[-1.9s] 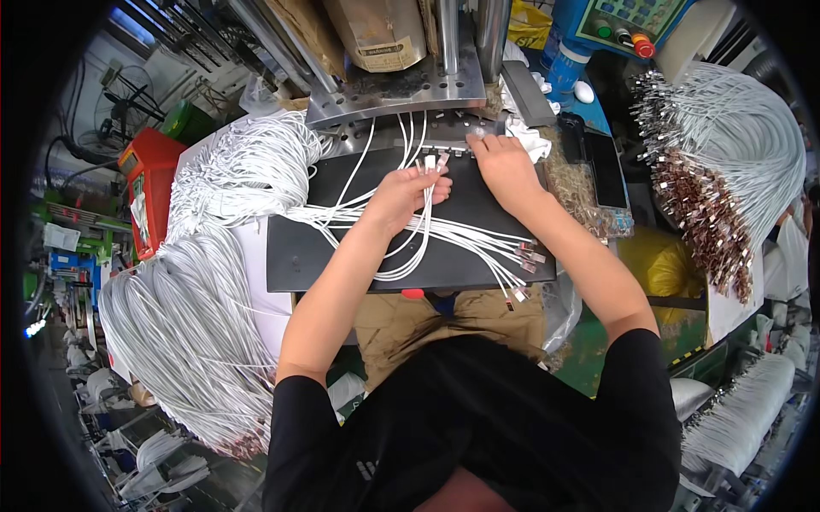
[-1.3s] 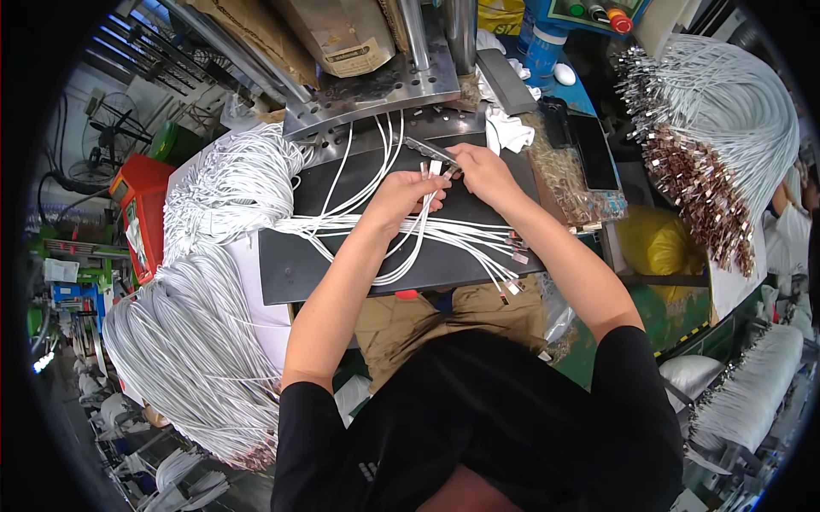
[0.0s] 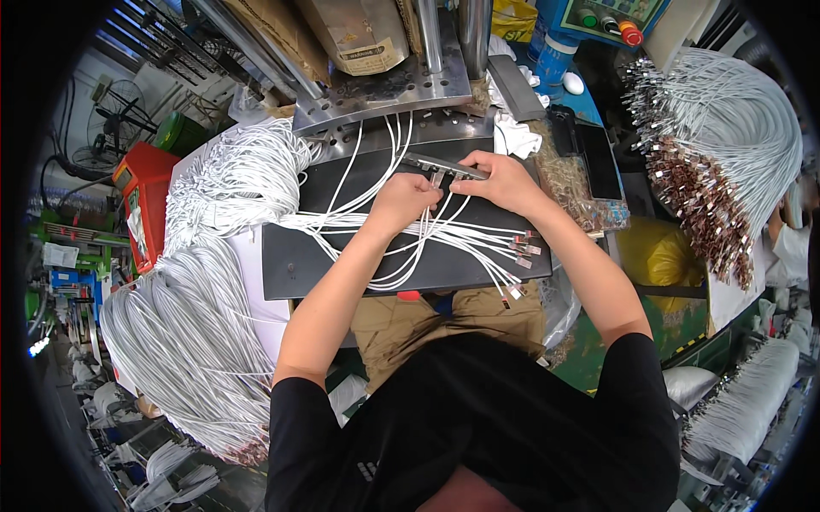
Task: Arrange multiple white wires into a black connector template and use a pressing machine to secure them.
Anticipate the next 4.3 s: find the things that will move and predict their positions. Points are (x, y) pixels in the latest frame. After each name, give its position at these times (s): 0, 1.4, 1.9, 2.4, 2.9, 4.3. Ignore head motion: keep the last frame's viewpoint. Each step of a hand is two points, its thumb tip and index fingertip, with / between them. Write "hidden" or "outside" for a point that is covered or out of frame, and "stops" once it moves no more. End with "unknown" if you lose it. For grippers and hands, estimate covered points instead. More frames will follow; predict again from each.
metal connector template bar: hidden hidden hidden hidden (401, 104) (442, 141)
bunch of four white cables: (393, 141) (393, 141) (393, 141) (362, 133) (168, 206) hidden
bunch of four white cables: (428, 215) (433, 219) (439, 220) (436, 232) (436, 232) (391, 129)
white plastic molding runner: hidden hidden hidden hidden (397, 122) (442, 156)
left hand: (440, 193)/(433, 201) (425, 178)/(430, 189) (420, 169)/(413, 176) (373, 126)/(386, 134) (182, 188)/(191, 207) (408, 113)/(395, 129)
right hand: (454, 190)/(463, 177) (465, 183)/(470, 173) (470, 174)/(476, 163) (405, 61)/(418, 42) (408, 96)/(415, 85) (418, 58)/(417, 56)

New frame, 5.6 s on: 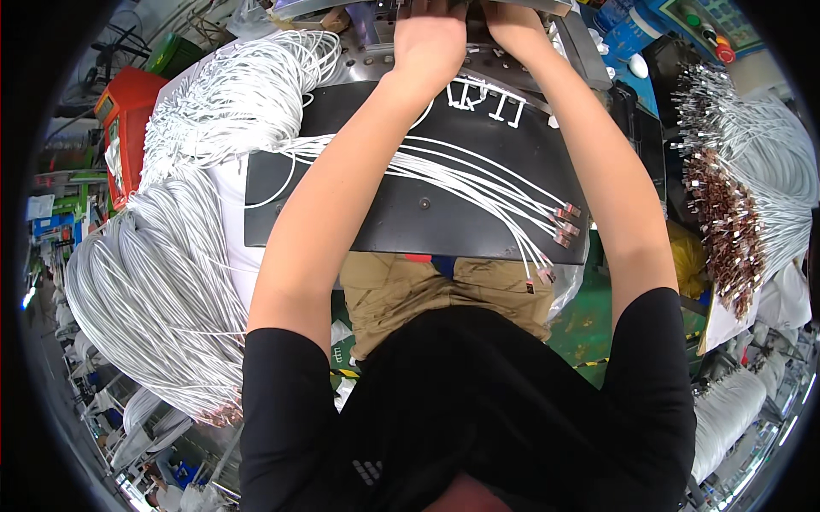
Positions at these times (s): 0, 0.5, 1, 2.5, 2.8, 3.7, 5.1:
bunch of four white cables: (433, 45) (432, 41) (428, 40) (417, 72) stops
bunch of four white cables: (500, 198) (500, 198) (500, 198) (500, 198) (500, 198) (500, 198) (497, 141)
left hand: (456, 19)/(453, 7) (448, 17)/outside (447, 20)/(445, 6) (376, 264)/(387, 278) (324, 247)/(341, 253) (370, 244)/(388, 249) (415, 149)/(412, 139)
right hand: (478, 3)/outside outside outside (647, 206)/(637, 209) (523, 276)/(525, 264) (521, 270)/(505, 266) (537, 177)/(538, 131)

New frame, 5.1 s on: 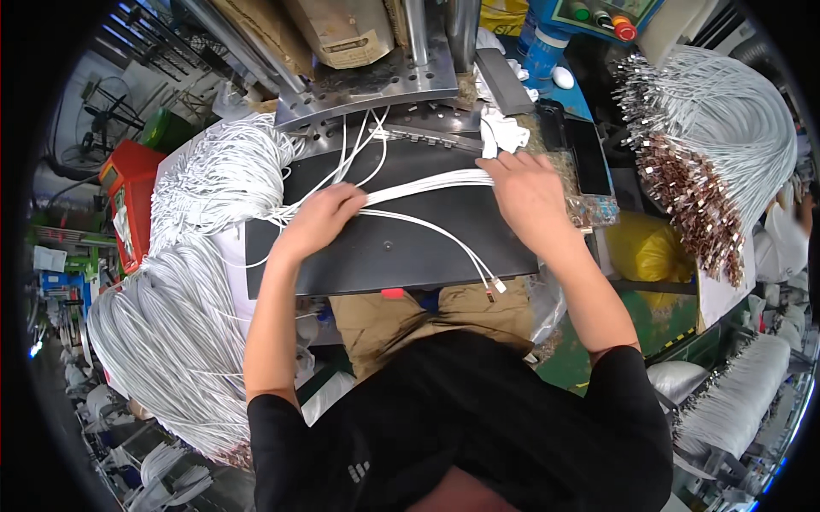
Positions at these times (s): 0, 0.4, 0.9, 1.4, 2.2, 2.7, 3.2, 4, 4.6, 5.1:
metal connector template bar: (428, 138) (428, 138) (428, 138) (428, 138) (427, 136) (427, 137) (437, 139) (433, 149) (429, 167) (431, 173)
bunch of four white cables: (455, 178) (435, 189) (419, 189) (416, 221) (415, 196) (412, 199) (408, 198) (412, 206) (425, 216) (431, 225)
bunch of four white cables: (442, 182) (430, 206) (444, 219) (460, 234) stops
left hand: (373, 201)/(371, 194) (343, 206)/(343, 207) (387, 176)/(377, 175) (432, 221)/(446, 233) (430, 174)/(433, 182) (429, 171)/(435, 179) (423, 171)/(421, 183) (410, 177)/(414, 190) (421, 181)/(409, 200) (370, 111)/(377, 121)
right hand: (481, 204)/(472, 165) (471, 200)/(464, 174) (441, 191)/(429, 170) (445, 163)/(436, 154) (455, 152)/(442, 151) (451, 158)/(444, 146) (448, 161)/(449, 150) (446, 170)/(447, 158) (449, 190)/(446, 172) (432, 101)/(429, 92)

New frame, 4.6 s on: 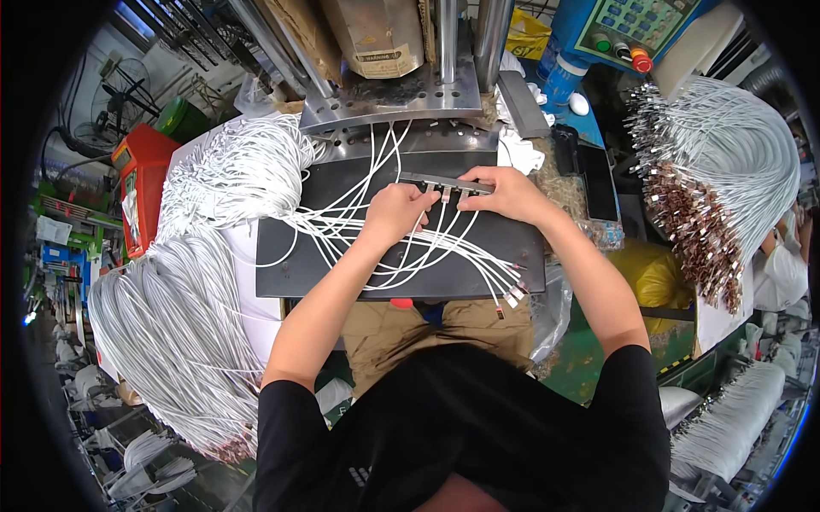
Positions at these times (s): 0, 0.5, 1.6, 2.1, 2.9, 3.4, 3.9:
metal connector template bar: hidden hidden (430, 143) (445, 150) stops
metal connector template bar: (446, 183) (447, 189) (447, 189) (405, 101) hidden hidden hidden
bunch of four white cables: (437, 230) (442, 239) (452, 235) (404, 172) (395, 148) (396, 144) (395, 153)
left hand: (436, 196)/(423, 213) (392, 122)/(397, 133) (426, 259)/(424, 248) (430, 204)/(418, 207) (383, 121)/(375, 110) (386, 106)/(380, 87) (332, 309)/(339, 309)
right hand: (463, 206)/(461, 188) (452, 118)/(450, 109) (470, 148)/(470, 131) (445, 99)/(447, 89) (402, 108)/(404, 82) (424, 105)/(430, 89) (504, 318)/(509, 313)

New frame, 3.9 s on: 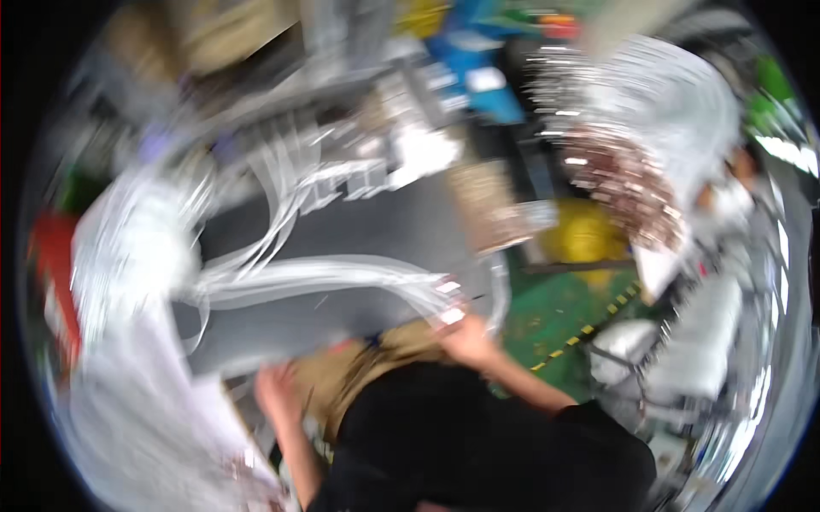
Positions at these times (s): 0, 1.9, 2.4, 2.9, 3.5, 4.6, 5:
bunch of four white cables: (391, 275) (369, 243) (370, 238) (323, 213) (328, 233) (308, 235) (325, 245)
white plastic molding runner: (346, 183) (508, 281) hidden hidden hidden hidden hidden
left hand: (268, 366)/(275, 364) (221, 281)/(227, 264) (347, 253)/(341, 244) (250, 247)/(240, 250) (285, 248)/(276, 250) (319, 193)/(329, 197) (339, 216)/(345, 223)
right hand: (443, 323)/(446, 315) (510, 274)/(500, 286) (397, 247)/(391, 215) (378, 210)/(374, 200) (357, 229)/(352, 209) (358, 178)/(355, 151) (359, 187)/(343, 184)

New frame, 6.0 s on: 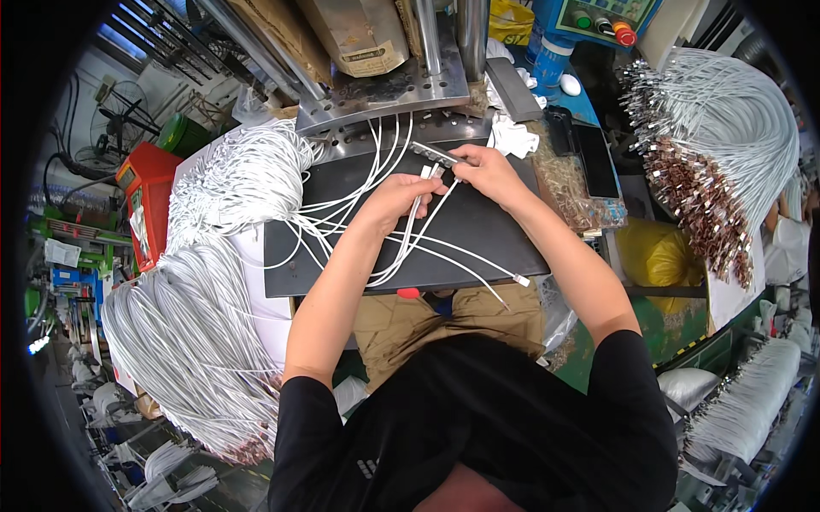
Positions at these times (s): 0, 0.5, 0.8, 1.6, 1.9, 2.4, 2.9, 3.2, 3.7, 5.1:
metal connector template bar: (441, 155) (453, 156) (453, 158) (450, 165) (450, 170) (444, 179) (444, 179) (444, 179) (405, 88) hidden
metal connector template bar: hidden hidden hidden hidden hidden hidden (406, 104) (427, 135) (447, 138) (447, 138)
bunch of four white cables: (388, 146) (388, 146) (388, 146) (388, 146) (388, 146) (373, 141) (191, 191) hidden hidden hidden
bunch of four white cables: (420, 207) (423, 210) (426, 211) (429, 219) (429, 224) (440, 231) (440, 231) (442, 227) (399, 149) (393, 142)
white plastic molding runner: hidden hidden hidden hidden hidden hidden (397, 121) (439, 154) stops
left hand: (438, 183)/(443, 193) (431, 180)/(438, 190) (435, 182)/(441, 190) (426, 180)/(431, 193) (431, 185)/(429, 199) (390, 122)/(399, 136) (197, 192)/(198, 206) (429, 256)/(427, 249) (426, 180)/(409, 188) (377, 252)/(396, 265)
right hand: (453, 171)/(447, 162) (458, 175)/(462, 165) (456, 180)/(460, 168) (463, 187)/(466, 175) (463, 186)/(467, 175) (421, 68)/(423, 58) (414, 97)/(421, 86) (476, 150)/(476, 131) (428, 85)/(430, 80) (579, 170)/(572, 169)

